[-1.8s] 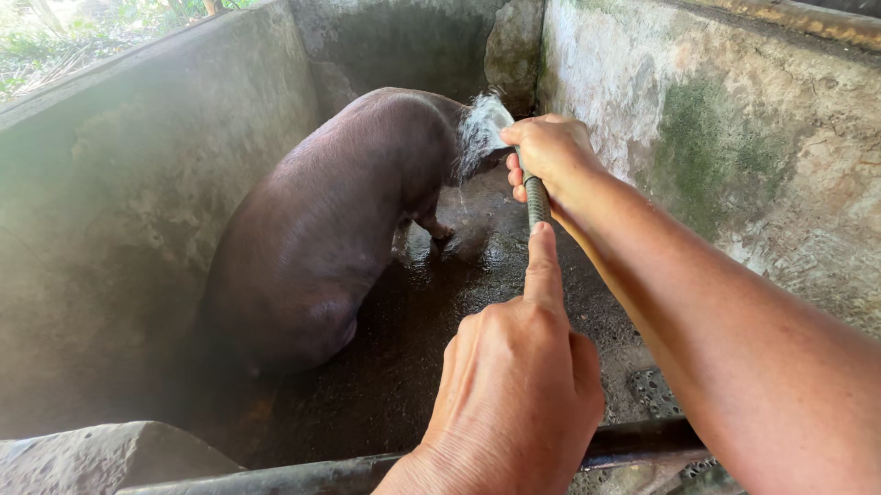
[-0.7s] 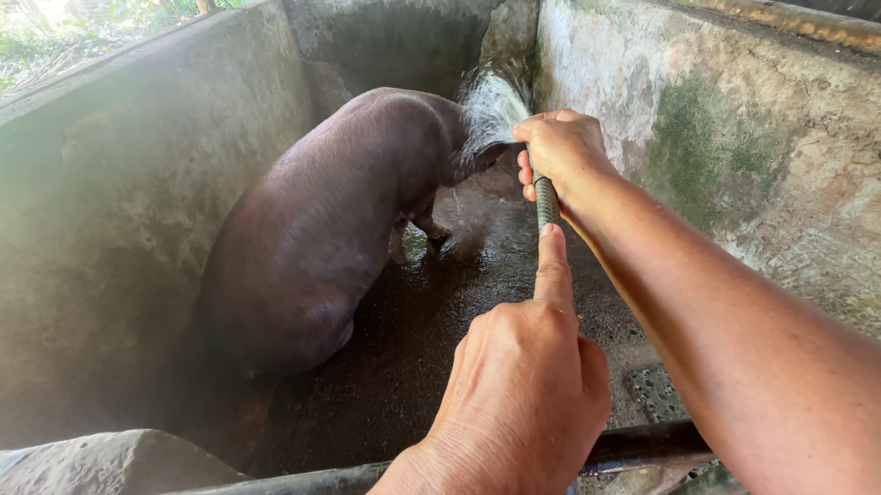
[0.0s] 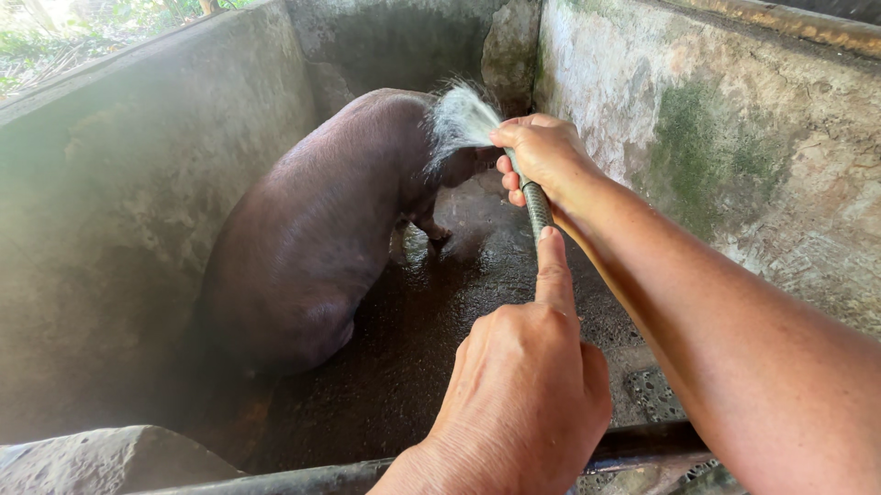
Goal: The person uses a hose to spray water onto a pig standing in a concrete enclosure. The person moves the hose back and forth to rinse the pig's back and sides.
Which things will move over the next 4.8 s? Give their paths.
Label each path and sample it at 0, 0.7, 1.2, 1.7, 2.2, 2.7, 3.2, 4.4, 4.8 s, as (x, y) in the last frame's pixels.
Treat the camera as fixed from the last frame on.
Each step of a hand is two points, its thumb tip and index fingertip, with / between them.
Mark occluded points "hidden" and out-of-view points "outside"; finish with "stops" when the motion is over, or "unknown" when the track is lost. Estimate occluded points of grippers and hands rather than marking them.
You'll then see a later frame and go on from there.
green braided garden hose: (538, 206) (522, 209) (512, 216) (502, 225) (500, 235) (507, 244) (508, 250) (513, 265) (507, 244)
left hand: (575, 353)/(525, 247) (568, 359)/(513, 252) (567, 370)/(510, 260) (572, 383)/(509, 263) (579, 391)/(508, 271) (594, 394)/(517, 269) (599, 400)/(524, 273) (596, 404)/(524, 276) (595, 399)/(526, 268)
right hand: (495, 134)/(498, 132) (472, 129)/(475, 129) (457, 139)/(460, 140) (439, 153)/(438, 155) (426, 169)/(424, 172) (420, 183)/(417, 183) (410, 196)/(406, 199) (418, 231)/(418, 236) (413, 187)/(409, 186)

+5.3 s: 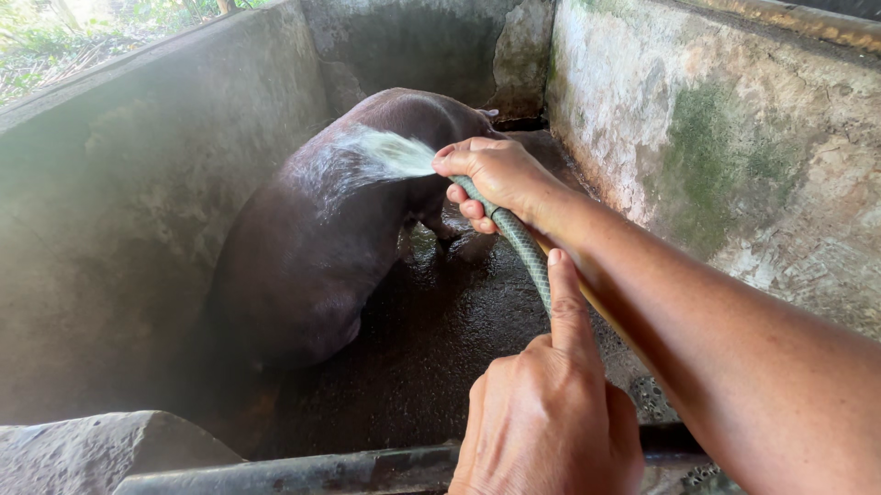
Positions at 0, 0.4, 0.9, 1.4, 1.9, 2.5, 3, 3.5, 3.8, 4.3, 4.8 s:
green braided garden hose: (519, 235) (524, 218) (539, 200) (543, 201) (550, 198) (556, 188) (549, 189) (515, 216) (507, 228) (503, 242) (502, 248)
left hand: (599, 392)/(531, 265) (587, 380)/(528, 250) (571, 369)/(540, 238) (577, 365)/(541, 237) (571, 357)/(542, 230) (570, 343)/(544, 219) (569, 344)/(540, 219) (570, 366)/(519, 243) (579, 387)/(517, 253) (580, 390)/(513, 264) (586, 397)/(520, 265)
right hand: (439, 162)/(436, 162) (459, 139)/(457, 139) (485, 115)/(486, 115) (498, 116)/(498, 112) (516, 119)/(516, 116) (525, 112)/(528, 111) (517, 116)/(516, 115) (461, 139)/(456, 146) (440, 152)/(439, 156) (422, 167)/(418, 170) (409, 178)/(404, 180)

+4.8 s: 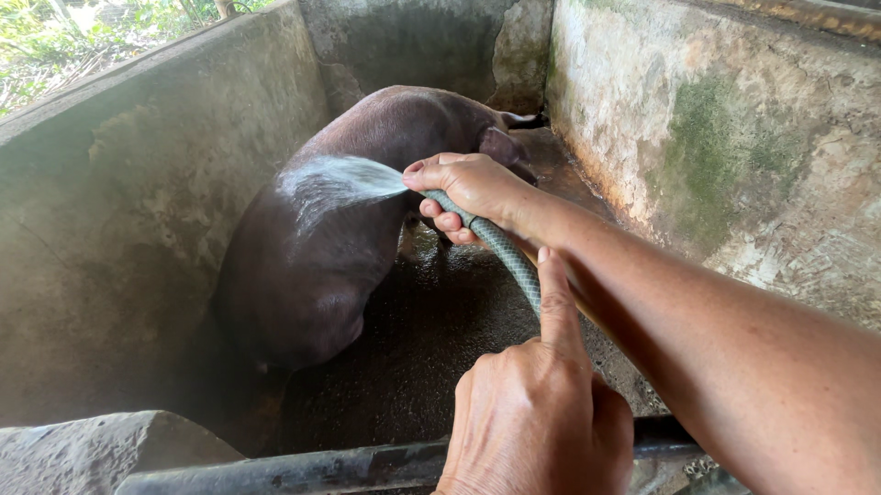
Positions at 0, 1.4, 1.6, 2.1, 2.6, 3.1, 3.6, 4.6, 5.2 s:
green braided garden hose: (502, 245) (508, 262) (509, 265) (515, 267) (517, 265) (519, 239) (527, 220) (548, 208) (567, 201)
left hand: (588, 391)/(521, 261) (597, 404)/(533, 270) (600, 407)/(534, 271) (593, 403)/(534, 274) (597, 402)/(532, 271) (590, 393)/(532, 259) (584, 384)/(526, 248) (603, 358)/(521, 251) (615, 363)/(541, 247)
right hand: (410, 177)/(405, 179) (399, 211)/(392, 219) (399, 218)/(393, 227) (414, 230)/(418, 241) (427, 225)/(435, 232) (437, 174)/(436, 173) (464, 147)/(466, 148) (507, 128)/(510, 128) (526, 118)/(528, 116)

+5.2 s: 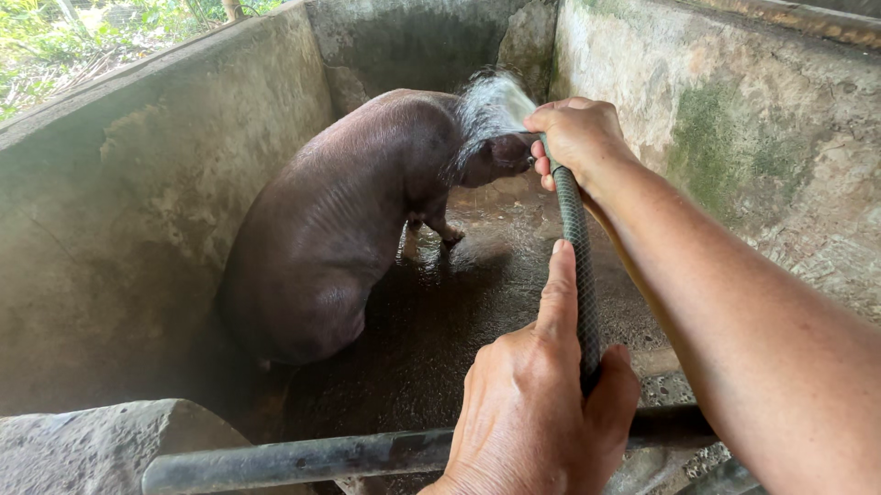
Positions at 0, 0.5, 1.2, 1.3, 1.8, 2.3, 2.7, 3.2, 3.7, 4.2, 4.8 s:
green braided garden hose: (570, 205) (569, 210) (553, 217) (553, 217) (557, 216) (562, 212) (567, 210) stops
left hand: (616, 364)/(544, 249) (619, 367)/(549, 255) (611, 375)/(542, 270) (610, 375)/(540, 270) (606, 373)/(538, 266) (604, 362)/(538, 262) stops
right hand: (530, 122)/(533, 121) (524, 129)/(522, 131) (489, 139)/(490, 142) (488, 138)/(489, 141) (504, 136)/(506, 137) (517, 133)/(522, 134) (529, 131)/(531, 131) (532, 130)/(536, 130) (538, 119)/(542, 118) (542, 120)/(546, 118) (525, 120)/(528, 118)

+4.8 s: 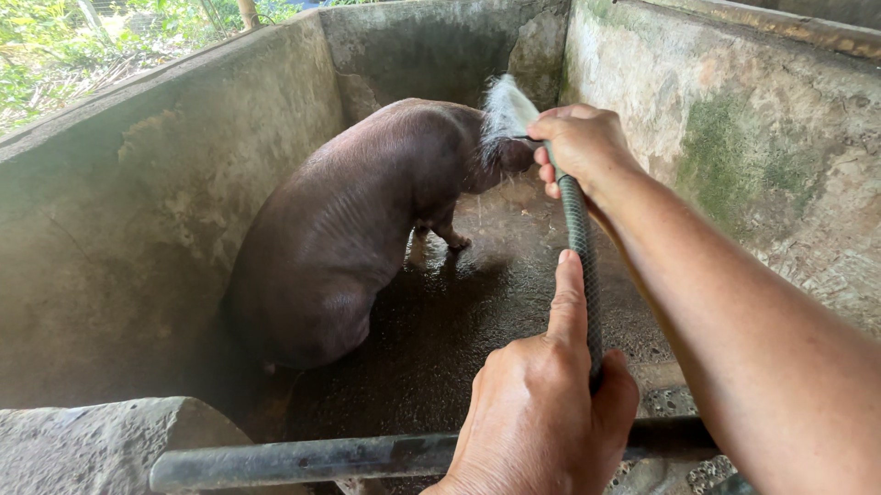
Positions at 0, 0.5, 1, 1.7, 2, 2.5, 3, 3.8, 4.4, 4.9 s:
green braided garden hose: (575, 213) (559, 218) (555, 222) (555, 222) (556, 219) (563, 216) (574, 214) (584, 212) (589, 211) (574, 209)
right hand: (533, 130)/(535, 127) (502, 137)/(501, 137) (484, 143)/(483, 145) (492, 140)/(492, 142) (497, 136)/(498, 136) (516, 132)/(520, 129) (534, 126)/(537, 124) (553, 122)/(556, 119) (557, 122)/(559, 117) (527, 123)/(526, 124)

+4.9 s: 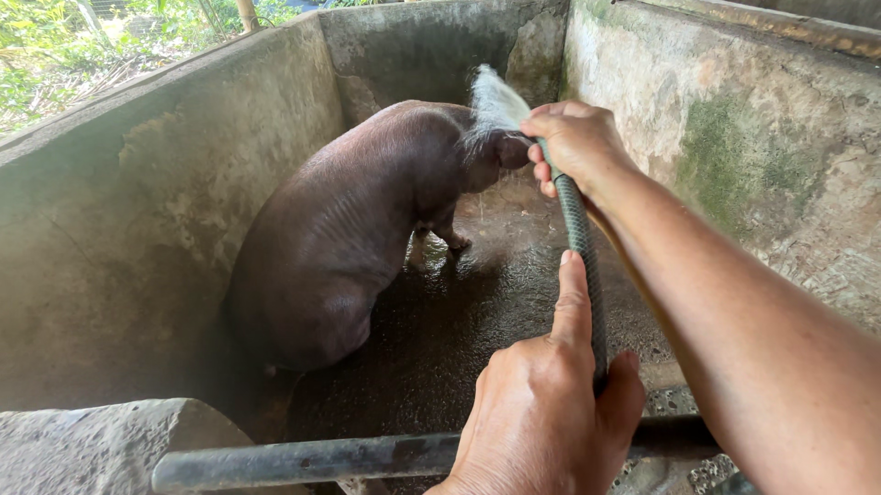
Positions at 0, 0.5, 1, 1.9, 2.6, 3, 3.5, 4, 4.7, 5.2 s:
green braided garden hose: (574, 212) (560, 219) (560, 217) (551, 229) (546, 236) (546, 239) (548, 239) (551, 231) (559, 223) (562, 217)
left hand: (621, 371)/(548, 266) (618, 383)/(551, 277) (614, 383)/(547, 277) (622, 388)/(553, 278) (620, 398)/(558, 286) (621, 399)/(559, 286) (625, 400)/(561, 286) (617, 390)/(554, 280) (606, 386)/(543, 277) (602, 378)/(543, 271)
right hand: (526, 126)/(525, 127) (496, 134)/(497, 134) (501, 130)/(500, 128) (467, 157)/(461, 157) (449, 174)/(447, 175) (446, 183)/(441, 184) (451, 180)/(447, 180) (470, 165)/(465, 167) (503, 142)/(503, 144) (515, 134)/(516, 133)

